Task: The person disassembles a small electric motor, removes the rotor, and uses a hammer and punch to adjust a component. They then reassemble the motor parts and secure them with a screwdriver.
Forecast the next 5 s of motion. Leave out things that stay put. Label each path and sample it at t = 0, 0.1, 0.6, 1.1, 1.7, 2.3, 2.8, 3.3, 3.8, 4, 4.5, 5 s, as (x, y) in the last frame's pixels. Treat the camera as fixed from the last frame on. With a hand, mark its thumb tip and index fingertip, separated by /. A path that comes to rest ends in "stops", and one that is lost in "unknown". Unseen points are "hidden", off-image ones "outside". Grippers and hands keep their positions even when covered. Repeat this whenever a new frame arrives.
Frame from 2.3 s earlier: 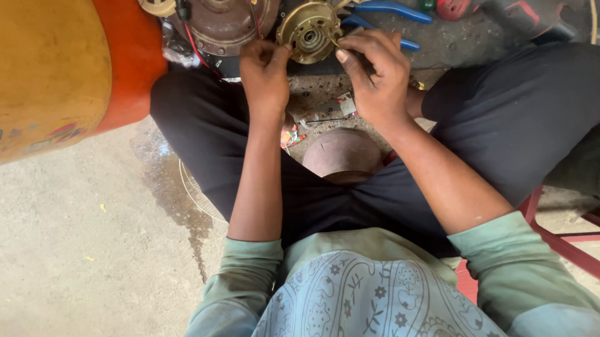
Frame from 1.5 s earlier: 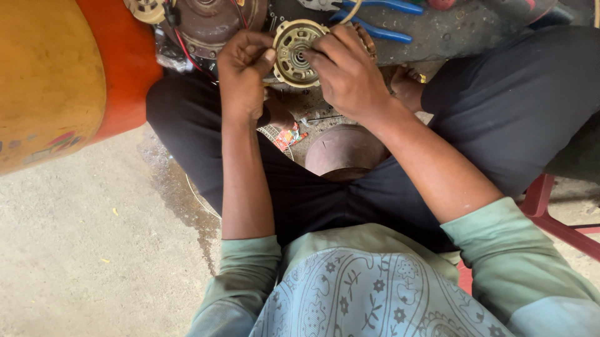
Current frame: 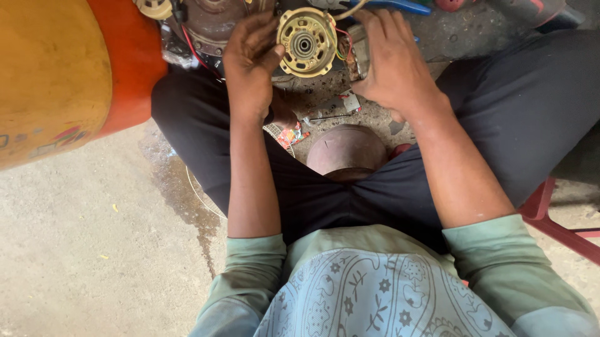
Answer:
brass motor end cover: (306, 43) (305, 42) (309, 43) (317, 49) (327, 60) (324, 57) (324, 59) (324, 55) (320, 56) (318, 55) (319, 52) (321, 49)
copper-wound motor stator: (357, 53) (357, 53) (368, 53) (367, 42) (361, 39) (358, 43) (360, 40) (360, 37) (354, 30) (350, 35) (348, 36) (346, 41)
left hand: (282, 50)/(267, 16) (280, 47)/(268, 14) (280, 43)/(276, 15) (291, 47)/(295, 30) (307, 78)/(315, 45) (309, 79)/(311, 53) (309, 78)/(314, 55) (315, 71)/(312, 56) (306, 63)/(301, 57) (302, 65)/(292, 43) (295, 68)/(288, 42) (296, 58)/(288, 41)
right hand: (357, 83)/(358, 10) (355, 85)/(358, 17) (355, 97)/(365, 17) (369, 74)/(352, 14) (367, 66)/(344, 19) (363, 72)/(343, 24) (363, 67)/(347, 19) (362, 65)/(345, 14) (357, 63)/(340, 11) (353, 68)/(336, 17) (351, 71)/(333, 21) (351, 71)/(332, 22)

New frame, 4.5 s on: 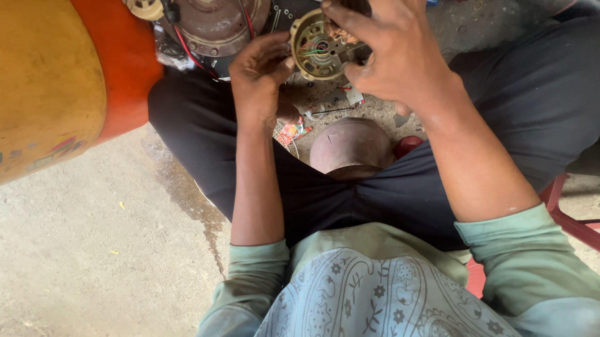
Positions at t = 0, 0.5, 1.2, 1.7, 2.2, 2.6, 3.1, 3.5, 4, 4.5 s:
brass motor end cover: (319, 46) (321, 43) (313, 34) (316, 35) (316, 38) (318, 39) (320, 32) (321, 33) (325, 32) (325, 55)
copper-wound motor stator: (349, 31) (347, 36) (338, 42) (340, 42) (337, 41) (338, 38) (342, 30) (342, 31) (349, 28) (336, 48)
left hand: (294, 64)/(287, 37) (295, 53)/(287, 35) (287, 35)/(289, 28) (286, 21)/(286, 20) (289, 25)/(289, 18) (318, 66)/(295, 15) (329, 71)/(314, 8) (327, 72)/(315, 8) (330, 66)/(314, 14) (316, 34)/(304, 14)
right hand: (353, 66)/(333, 16) (353, 67)/(332, 16) (330, 90)/(324, 2) (337, 78)/(332, 5) (322, 83)/(329, 3) (327, 86)/(331, 6) (322, 77)/(335, 9) (321, 79)/(333, 8) (332, 65)/(346, 7) (338, 87)/(340, 8)

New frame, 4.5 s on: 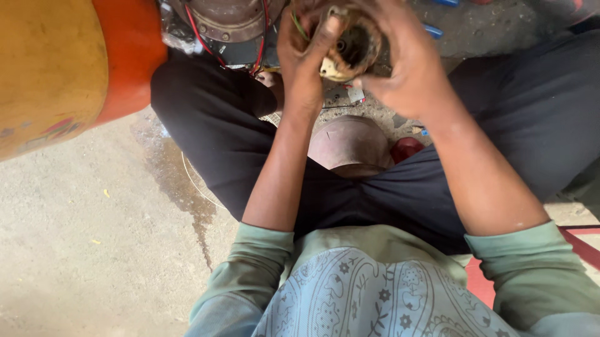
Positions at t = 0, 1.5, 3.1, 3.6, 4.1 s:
brass motor end cover: (337, 49) (370, 33) hidden outside outside
copper-wound motor stator: (351, 42) (357, 17) hidden hidden hidden
left hand: (331, 26)/(318, 5) (322, 14)/(311, 5) unknown
right hand: (349, 83)/(361, 1) (387, 41)/(386, 16) unknown

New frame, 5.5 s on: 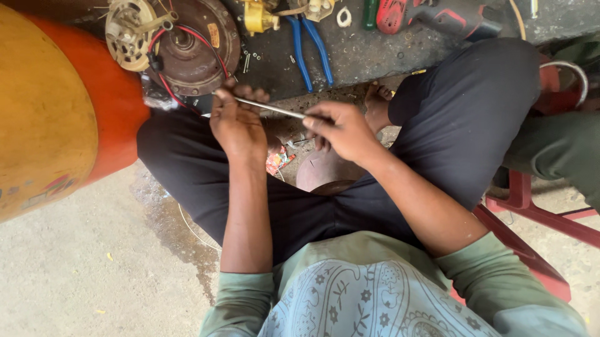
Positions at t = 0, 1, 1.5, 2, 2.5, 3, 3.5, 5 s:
long steel shaft: (274, 109) (244, 98) (251, 92) (266, 85) (271, 74) (244, 81) (236, 80) (247, 86)
small cylindrical rotor: hidden hidden hidden hidden (344, 89) (308, 106) stops
left hand: (222, 89)/(237, 81) (225, 97)/(264, 106) (240, 90)/(272, 90) (274, 87)/(283, 78) (271, 82)/(286, 85) (247, 79)/(245, 72) (249, 80)/(246, 76) (264, 87)/(263, 88)

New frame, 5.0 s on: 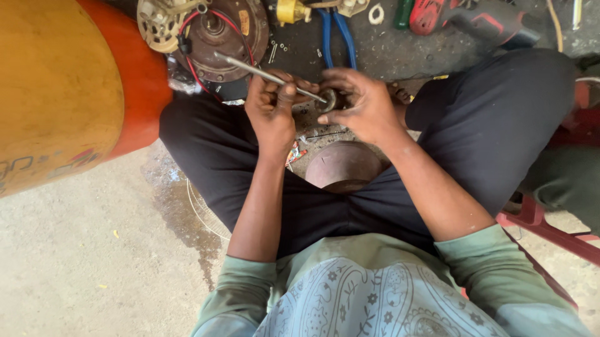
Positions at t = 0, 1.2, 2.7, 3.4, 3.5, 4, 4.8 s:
long steel shaft: (271, 77) (191, 92) (245, 48) (266, 52) (262, 52) (344, 11) (413, 15)
small cylindrical rotor: (329, 100) (263, 135) (298, 111) (313, 100) (315, 93) (365, 47) hidden
wooden-handled hammer: hidden hidden hidden (407, 50) (399, 52) (402, 62) (470, 52)
left hand: (288, 79)/(286, 79) (219, 117)/(239, 120) (279, 86)/(289, 94) (292, 76)/(302, 77) (292, 76)/(301, 75) (360, 35)/(367, 26) (401, 48)/(401, 30)
right hand: (321, 120)/(323, 71) outside unknown

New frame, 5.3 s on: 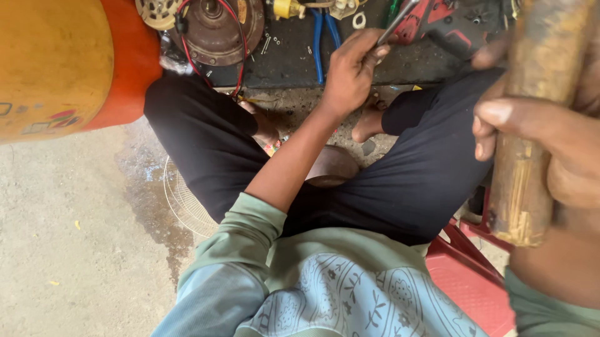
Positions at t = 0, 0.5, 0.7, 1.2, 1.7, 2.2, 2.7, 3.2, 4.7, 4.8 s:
long steel shaft: (395, 24) (382, 15) (378, 17) (369, 32) (368, 35) (372, 34) (373, 33) (377, 32) (368, 39) (371, 36)
wooden-handled hammer: (539, 84) (484, 74) (495, 48) (487, 45) (524, 19) (513, 26) (506, 12) (459, 47) (442, 76) (485, 54)
left hand: (386, 47)/(391, 35) (375, 41)/(382, 32) (372, 43)/(381, 33) (365, 50)/(377, 38) (364, 53)/(376, 39) (369, 50)/(378, 39) (373, 49)/(380, 37) (374, 49)/(380, 37) (372, 49)/(378, 34) (372, 49)/(378, 33)
right hand: (486, 101)/(499, 54) (431, 82)/outside (446, 76)/outside (433, 89)/outside (444, 78)/outside (444, 80)/outside (436, 81)/outside (428, 76)/outside (417, 100)/(455, 15) (438, 103)/(512, 2)

